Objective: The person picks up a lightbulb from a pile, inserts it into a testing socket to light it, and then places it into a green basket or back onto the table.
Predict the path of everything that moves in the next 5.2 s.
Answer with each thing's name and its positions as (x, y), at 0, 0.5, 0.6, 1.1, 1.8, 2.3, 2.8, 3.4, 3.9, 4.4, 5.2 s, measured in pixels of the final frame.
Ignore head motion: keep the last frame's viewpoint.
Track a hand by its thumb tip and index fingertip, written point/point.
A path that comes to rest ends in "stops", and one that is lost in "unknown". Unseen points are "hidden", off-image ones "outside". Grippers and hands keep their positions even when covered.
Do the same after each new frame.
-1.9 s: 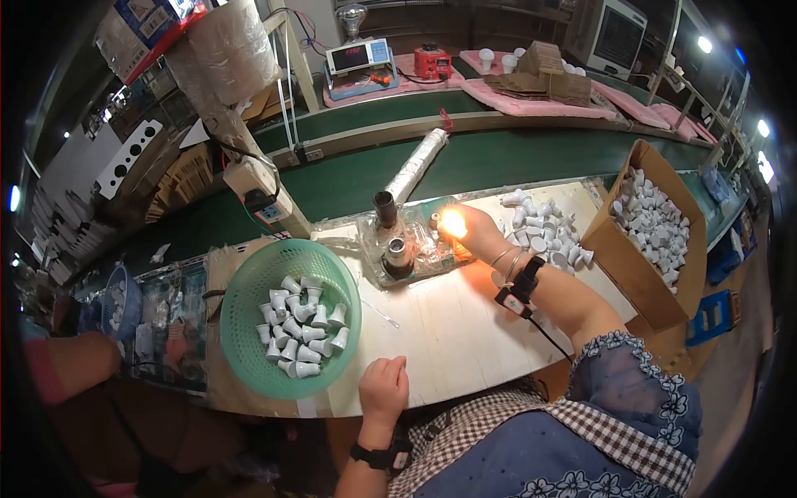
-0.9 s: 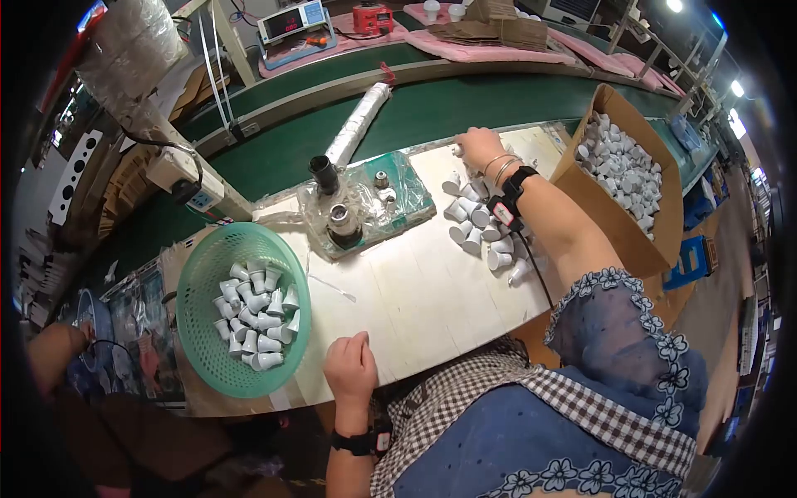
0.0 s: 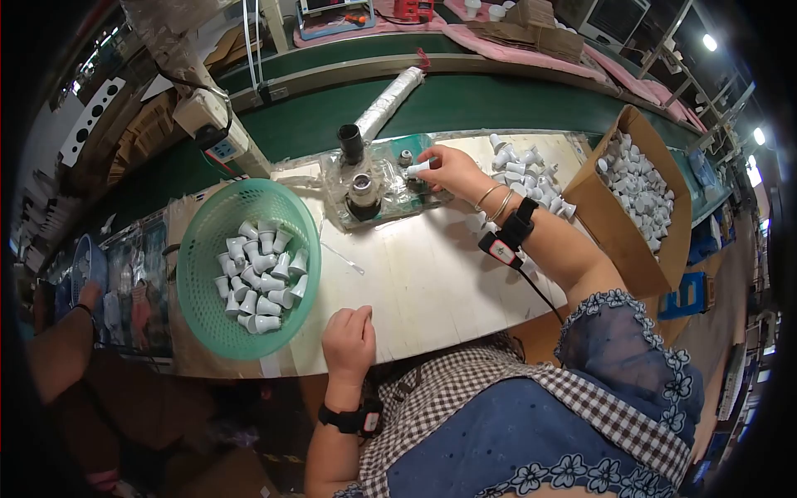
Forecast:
small white lightbulb: (479, 174) (479, 174) (479, 174) (479, 174) (479, 174) (463, 181) (424, 162) (419, 162) (429, 155) (407, 164) hidden
right hand: (415, 172)/(419, 165) (414, 167)/(425, 163) (414, 167)/(425, 162) (412, 169)/(424, 162) (346, 189)/(338, 179) (471, 173)/(461, 172) (424, 163)/(422, 151) (419, 171)/(419, 156) (412, 159)/(416, 156) (403, 174)/(403, 155) (494, 141)/(494, 133)

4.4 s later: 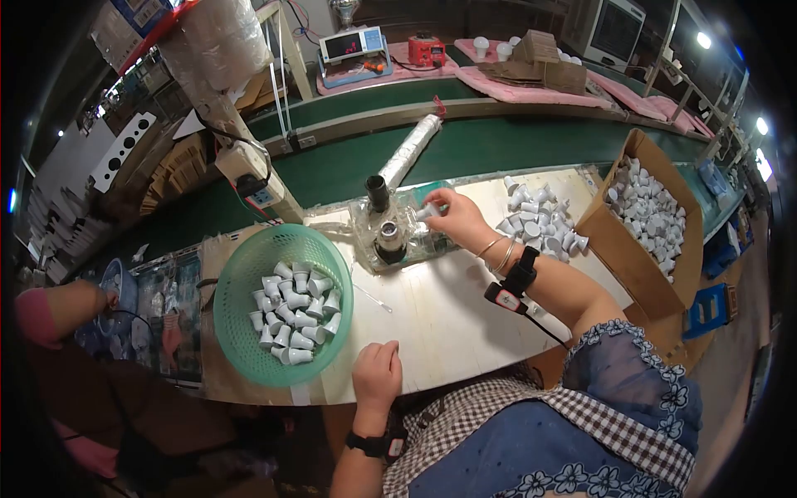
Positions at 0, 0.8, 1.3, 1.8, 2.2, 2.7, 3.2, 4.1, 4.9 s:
small white lightbulb: (512, 186) (507, 183) (470, 195) (442, 210) (446, 205) (446, 206) (345, 234) hidden hidden
small white lightbulb: hidden hidden hidden hidden hidden hidden (524, 194) (500, 184) (441, 209)
right hand: (425, 221)/(424, 203) (508, 183)/(508, 175) (467, 203)/(467, 191) (441, 217)/(442, 204) (432, 207)/(440, 205) (436, 209)/(439, 205) (334, 243)/(333, 233) (503, 184)/(497, 176) (439, 216)/(437, 204)

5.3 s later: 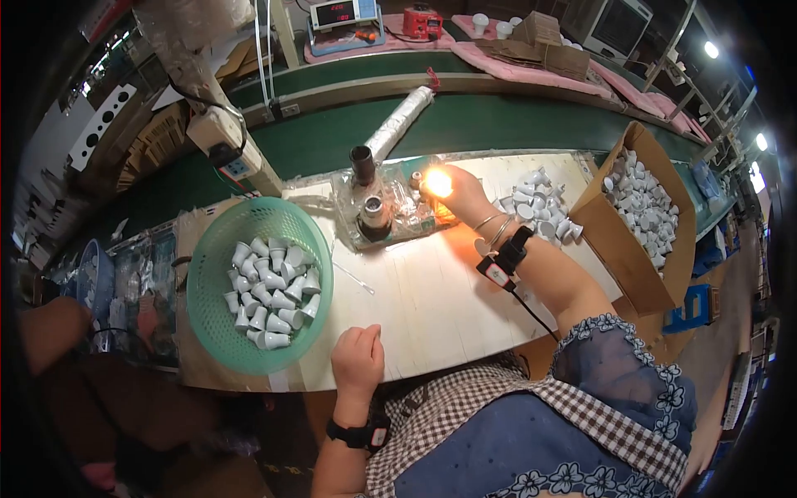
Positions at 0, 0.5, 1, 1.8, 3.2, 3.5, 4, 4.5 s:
small white lightbulb: (438, 182) (394, 202) hidden hidden hidden hidden hidden hidden
small white lightbulb: hidden hidden hidden (498, 162) (442, 175) (337, 219) hidden hidden
right hand: (421, 184)/(425, 182) (394, 215)/(387, 198) (463, 160)/(455, 156) (497, 164)/(492, 154) (422, 181)/(433, 187) (327, 226)/(333, 213) (513, 157)/(509, 155) (510, 167)/(508, 156)

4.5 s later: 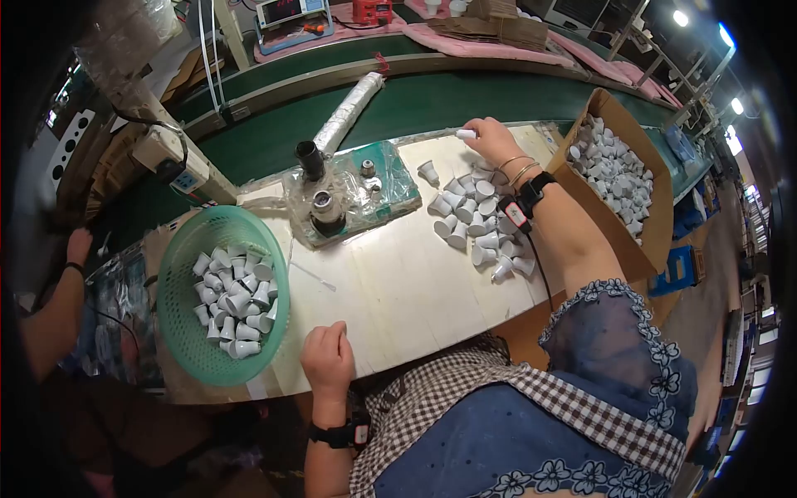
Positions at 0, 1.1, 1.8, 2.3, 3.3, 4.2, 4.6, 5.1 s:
small white lightbulb: (467, 133) (389, 163) (350, 180) hidden hidden hidden hidden hidden
small white lightbulb: (428, 173) hidden hidden hidden (385, 172) (388, 166) (266, 220) hidden
right hand: (466, 144)/(464, 134) (371, 175)/(386, 169) (341, 188)/(350, 180) (390, 167)/(392, 162) (381, 180)/(382, 169) (370, 174)/(379, 168) (271, 228)/(263, 196) (476, 150)/(470, 145)

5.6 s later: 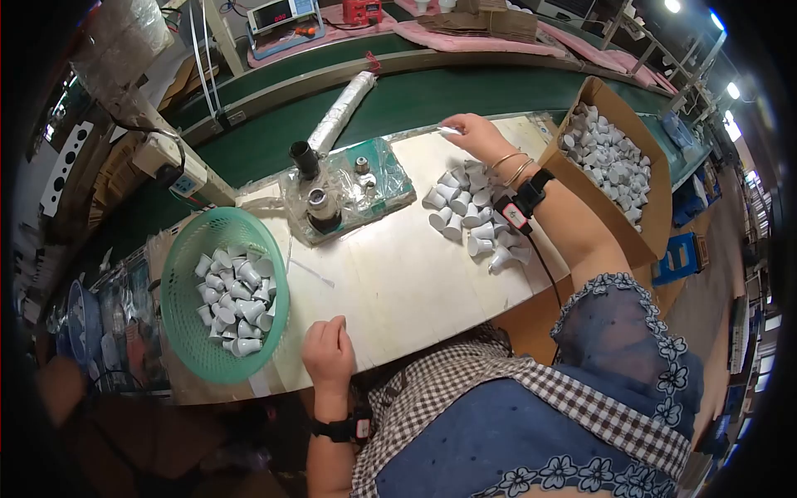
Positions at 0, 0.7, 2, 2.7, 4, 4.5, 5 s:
small white lightbulb: (448, 131) (375, 170) (241, 257) hidden hidden hidden hidden
small white lightbulb: hidden hidden hidden (474, 162) (376, 166) (380, 163) (286, 190)
right hand: (446, 138)/(447, 131) (373, 172)/(373, 163) (271, 221)/(256, 189) (471, 159)/(474, 154) (369, 171)/(372, 162) (361, 166)/(371, 169) (283, 199)/(281, 176)

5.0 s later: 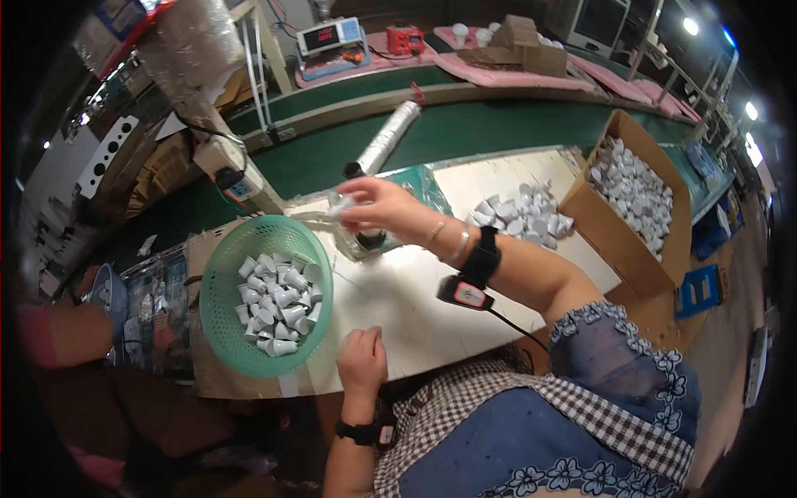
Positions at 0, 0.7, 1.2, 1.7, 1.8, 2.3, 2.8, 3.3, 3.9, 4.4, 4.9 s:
small white lightbulb: hidden (523, 199) (463, 175) (424, 194) (422, 194) (427, 188) (426, 188) hidden hidden hidden hidden
left hand: (377, 338)/(378, 331) (373, 338)/(378, 332) (373, 338)/(377, 330) (373, 337)/(377, 331) (372, 337)/(376, 332) (375, 339)/(376, 331) (377, 338)/(378, 332) (374, 337)/(377, 330) (375, 335)/(379, 332) (372, 329)/(372, 326) (371, 323)/(374, 319)
right hand: (339, 213)/(336, 192) (524, 188)/(519, 184) (469, 170)/(463, 164) (426, 196)/(422, 184) (424, 195)/(420, 184) (413, 197)/(414, 186) (414, 194)/(412, 185) (319, 251)/(306, 222) (456, 321)/(447, 320) (456, 318)/(447, 314) (500, 277)/(493, 272)

